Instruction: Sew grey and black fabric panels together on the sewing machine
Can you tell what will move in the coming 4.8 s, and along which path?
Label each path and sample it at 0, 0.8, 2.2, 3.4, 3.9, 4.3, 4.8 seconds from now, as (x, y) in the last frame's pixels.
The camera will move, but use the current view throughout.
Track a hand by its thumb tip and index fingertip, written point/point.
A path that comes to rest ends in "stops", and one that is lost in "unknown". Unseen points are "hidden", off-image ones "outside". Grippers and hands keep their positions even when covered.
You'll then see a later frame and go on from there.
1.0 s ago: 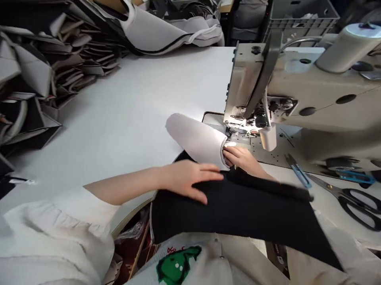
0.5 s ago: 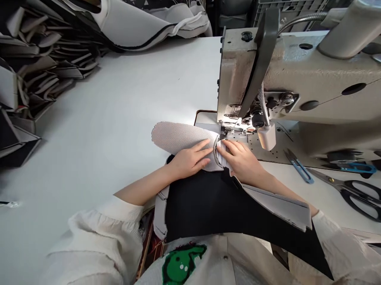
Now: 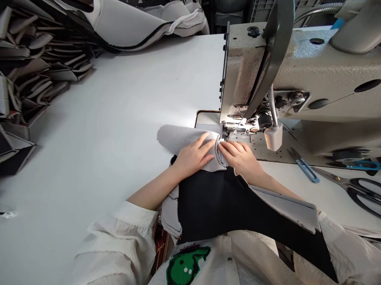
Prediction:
black fabric panel with grey flap: (220, 198) (222, 198) (227, 201) (240, 185) (243, 188) (237, 174) (227, 174)
left hand: (213, 155)/(213, 143) (212, 154)/(215, 145) (211, 155)/(221, 144) (220, 156)/(225, 148) (220, 160)/(226, 150) (219, 147)/(222, 144) (212, 152)/(225, 147)
right hand: (232, 163)/(219, 146) (232, 160)/(219, 147) (225, 161)/(217, 160) (240, 148)/(231, 139) (235, 151)/(226, 145) (232, 139)/(230, 139) (235, 145)/(230, 143)

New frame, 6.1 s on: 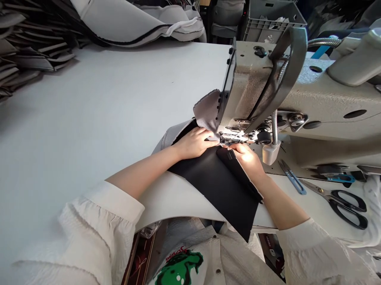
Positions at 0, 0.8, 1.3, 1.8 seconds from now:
black fabric panel with grey flap: (211, 170) (213, 172) (187, 200) (186, 191)
blue thread snips: (293, 179) (293, 179) (293, 179) (298, 171)
left hand: (209, 143)/(218, 143) (202, 135)/(209, 135) (186, 190)/(182, 167) (215, 162)/(209, 162)
right hand: (229, 154)/(223, 151) (230, 159)/(227, 163) (219, 174)/(215, 167) (296, 178)/(289, 168)

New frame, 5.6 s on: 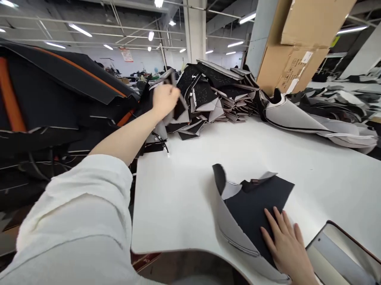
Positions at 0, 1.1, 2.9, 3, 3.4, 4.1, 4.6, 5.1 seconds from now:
black fabric panel with grey flap: (253, 212) (265, 278) hidden hidden outside outside outside outside
black quilted panel with grey centre strip: (176, 93) (219, 175) (256, 207) (257, 207) (263, 212) (276, 229) (274, 229) (283, 236)
left hand: (176, 92)/(177, 101) (254, 191)/(259, 186) (339, 283)/(334, 269) (341, 281)/(334, 270) outside/(370, 284) outside outside outside
right hand: (267, 230)/(264, 211) (285, 252)/(278, 235) unknown

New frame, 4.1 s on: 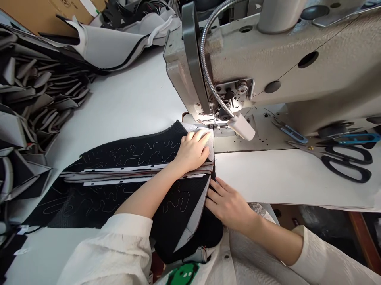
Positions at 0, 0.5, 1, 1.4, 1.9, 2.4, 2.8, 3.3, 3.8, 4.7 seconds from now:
black fabric panel with grey flap: (205, 234) (206, 235) (206, 244) (207, 237) (201, 209) (194, 201) (188, 193) (189, 191) (192, 191) (192, 196)
black quilted panel with grey centre strip: (134, 180) (136, 181) (134, 183) (138, 174) (140, 156) (140, 152) (130, 148) (128, 151) (130, 149) (140, 148)
left hand: (206, 147)/(211, 133) (208, 145)/(212, 133) (206, 166)/(208, 154) (205, 156)/(211, 152) (201, 138)/(213, 135) (201, 137)/(210, 131) (203, 136)/(209, 133) (207, 143)/(212, 135) (206, 141)/(210, 138) (211, 164)/(209, 139)
right hand: (209, 201)/(205, 198) (214, 200)/(206, 195) (214, 214)/(203, 207) (214, 207)/(205, 198) (211, 180)/(205, 176) (210, 173)/(204, 169) (211, 169)/(207, 169) (226, 142)/(218, 140) (219, 138)/(213, 134) (223, 156)/(214, 155)

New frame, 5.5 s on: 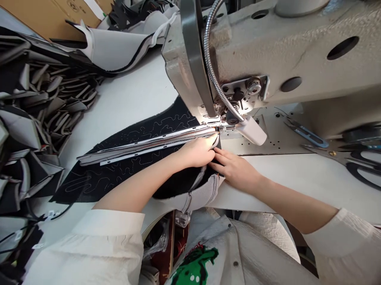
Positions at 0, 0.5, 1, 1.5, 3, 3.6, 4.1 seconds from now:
black fabric panel with grey flap: (196, 188) (197, 187) (195, 189) (201, 184) (220, 147) (218, 147) (218, 142)
black quilted panel with grey centre strip: (146, 148) (141, 150) (142, 150) (144, 155) (150, 137) (151, 131) (152, 138)
left hand: (209, 151)/(217, 134) (209, 149)/(217, 137) (210, 154)/(216, 137) (204, 155)/(218, 148) (202, 152)/(215, 136) (202, 147)/(215, 139) (206, 147)/(213, 139)
right hand: (220, 169)/(208, 164) (228, 144)/(220, 137) (225, 143)/(218, 135) (217, 183)/(208, 184) (202, 186)/(201, 156) (198, 182)/(201, 156) (195, 172)/(199, 153)

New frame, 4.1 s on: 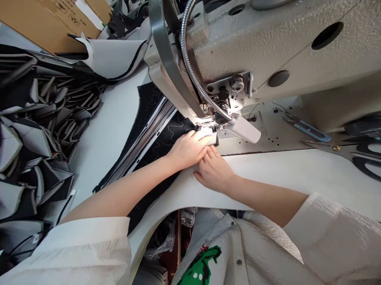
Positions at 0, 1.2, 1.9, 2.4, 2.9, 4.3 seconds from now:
black fabric panel with grey flap: (215, 141) hidden (144, 76) (132, 126) (127, 119) hidden
black quilted panel with grey centre strip: (149, 141) hidden (141, 174) (121, 194) (67, 178) hidden
right hand: (194, 172)/(197, 154) (192, 171)/(192, 160) (193, 174)/(187, 174) (179, 182)/(179, 182) (179, 167)/(173, 170) unknown

